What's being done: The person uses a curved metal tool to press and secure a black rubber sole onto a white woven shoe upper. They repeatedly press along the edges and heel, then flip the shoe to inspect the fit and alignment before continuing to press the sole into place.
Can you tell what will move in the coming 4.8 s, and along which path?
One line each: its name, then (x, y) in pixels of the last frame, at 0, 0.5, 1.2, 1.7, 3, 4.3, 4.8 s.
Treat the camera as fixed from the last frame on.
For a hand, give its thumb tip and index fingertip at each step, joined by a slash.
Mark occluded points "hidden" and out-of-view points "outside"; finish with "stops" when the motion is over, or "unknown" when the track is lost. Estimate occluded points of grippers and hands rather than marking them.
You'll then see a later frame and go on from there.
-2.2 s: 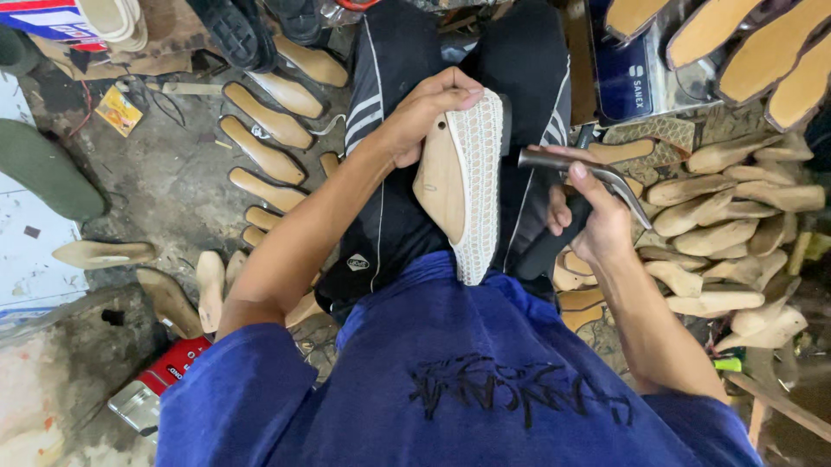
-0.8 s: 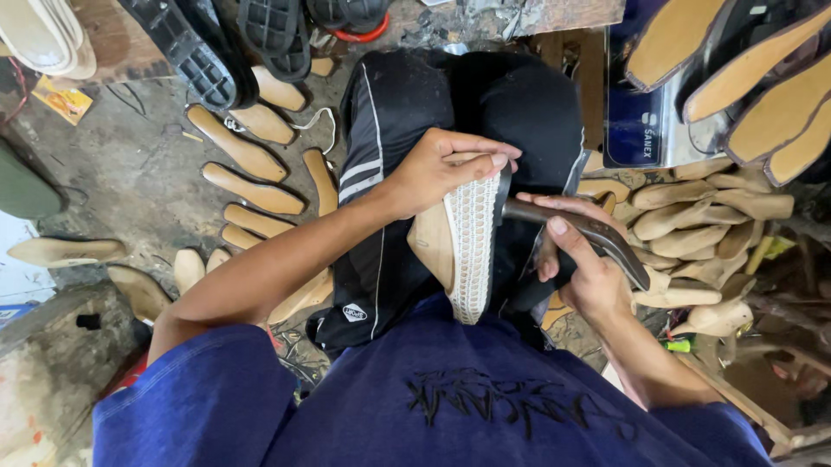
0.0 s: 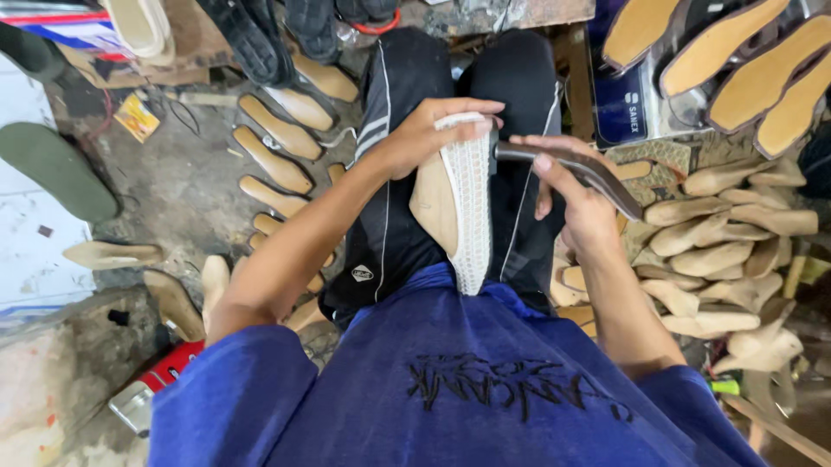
white woven shoe with black sole on a wooden last: (457, 197) (414, 142) (561, 115) (433, 105) (453, 117) (412, 82) (430, 111)
curved metal hammer with black handle: (569, 171) (510, 288) (521, 290) stops
left hand: (480, 129)/(497, 111) (331, 93)/(316, 33) (475, 202)/(456, 164) (433, 135)/(411, 88) (413, 140)/(387, 88) (384, 144)/(372, 91) (410, 174)/(398, 121)
right hand: (538, 166)/(531, 147) (508, 277)/(490, 240) (554, 158)/(528, 112) (428, 228)/(502, 123) (447, 214)/(524, 130) (510, 130)/(515, 101) outside

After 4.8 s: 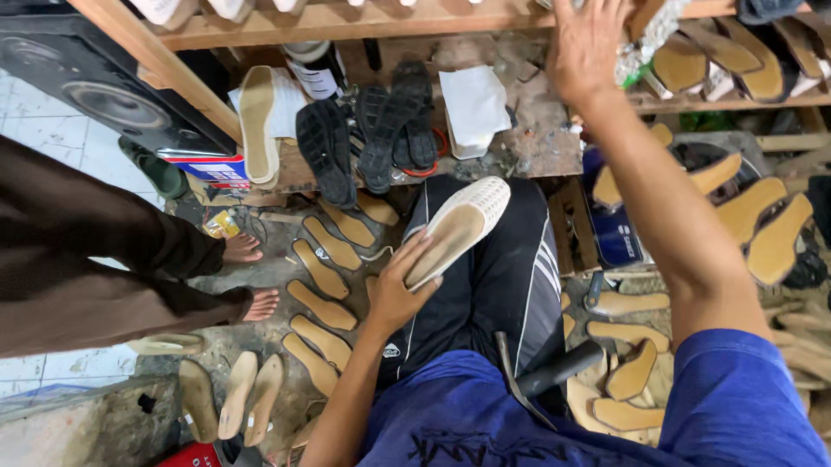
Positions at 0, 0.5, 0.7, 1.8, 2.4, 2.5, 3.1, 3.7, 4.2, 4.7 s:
white woven shoe with black sole on a wooden last: (457, 231) (451, 227) (436, 225) hidden hidden hidden hidden hidden hidden hidden
white woven shoe upper on a last, without sole: (636, 26) (646, 26) (651, 26) (583, 263) (474, 244) (472, 251) (490, 276) (492, 275) (536, 257) (534, 242)
left hand: (437, 280)/(430, 237) (427, 275)/(415, 239) (410, 264)/(407, 242) (569, 84)/(541, 32) (433, 208)/(473, 199) (435, 218)/(470, 208) (462, 238)/(486, 221) (470, 224)/(494, 211) (485, 336)/(473, 272) (497, 310)/(478, 256)

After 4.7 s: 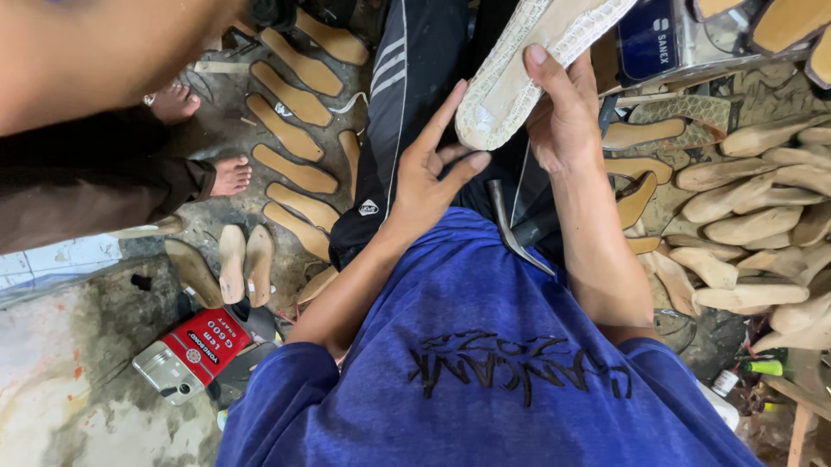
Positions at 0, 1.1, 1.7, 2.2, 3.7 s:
white woven shoe upper on a last, without sole: (535, 58) (528, 73) (474, 88) (469, 126) (474, 129)
left hand: (485, 156)/(460, 87) (459, 158)/(453, 110) (440, 109)/(436, 73) (466, 115)/(464, 68) (479, 120)/(474, 66)
right hand: (539, 55)/(547, 12) (509, 89)/(539, 33) (462, 159)/(485, 67) (502, 100)/(501, 38) (514, 70)/(482, 39)

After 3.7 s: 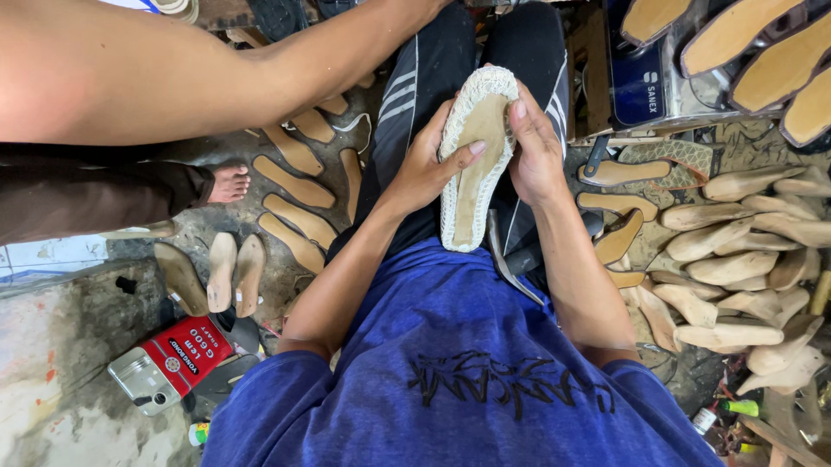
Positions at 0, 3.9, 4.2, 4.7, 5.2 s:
white woven shoe upper on a last, without sole: (475, 156) (462, 145) stops
black rubber sole: hidden outside (341, 6) (497, 59) (518, 66)
left hand: (483, 147)/(480, 97) outside outside outside outside
right hand: (519, 103)/(489, 74) outside outside (524, 125)/(500, 45) (536, 110)/(533, 48)

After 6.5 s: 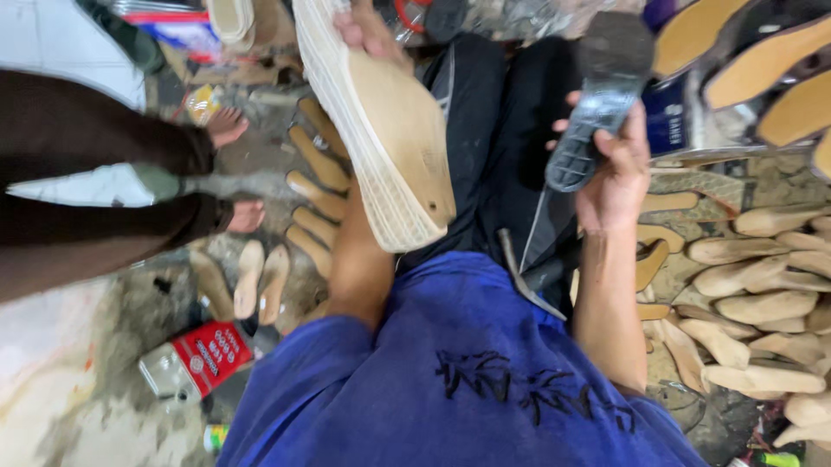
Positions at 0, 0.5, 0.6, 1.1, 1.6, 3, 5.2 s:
white woven shoe upper on a last, without sole: (383, 130) (400, 155) (398, 146) (423, 178) (486, 156) (478, 152) (444, 169)
black rubber sole: (597, 101) (559, 26) (531, 19) outside stops
left hand: (320, 51)/(341, 22) (371, 114)/(378, 85) (380, 117)/(372, 84) (407, 131)/(406, 111) (489, 102)/(486, 71) (465, 66)/(475, 45) (423, 82)/(432, 65)
right hand: (599, 132)/(607, 84) (561, 56)/(564, 7) (536, 31)/outside (476, 40)/(478, 7) (555, 48)/(550, 34) (529, 62)/(520, 45) outside

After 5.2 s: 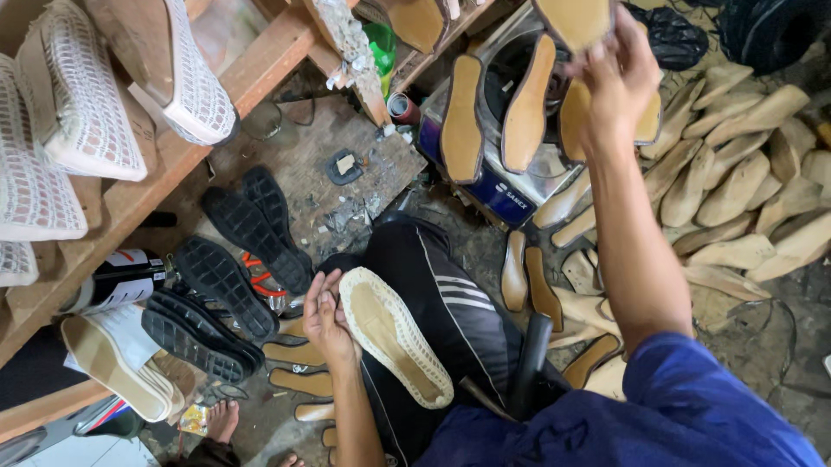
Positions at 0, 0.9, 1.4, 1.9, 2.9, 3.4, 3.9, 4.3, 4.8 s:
white woven shoe upper on a last, without sole: (393, 337) (397, 333) (400, 350) (395, 344) (392, 347) (394, 343) (377, 310) stops
tan insole with dark edge: (574, 21) (550, 132) stops
tan insole with dark edge: hidden hidden hidden (619, 14) (589, 120) stops
pair of black rubber soles: hidden hidden hidden hidden hidden hidden (665, 172) (454, 255) (423, 274)
left hand: (325, 294)/(322, 274) (329, 290)/(327, 271) (332, 306)/(327, 285) (328, 300)/(326, 284) (281, 261)/(296, 241) (331, 297)/(325, 279) (468, 323)/(443, 288) (474, 298)/(459, 266) (371, 299)/(431, 276)
right hand: (594, 44)/(611, 12) (567, 83)/(573, 67) unknown

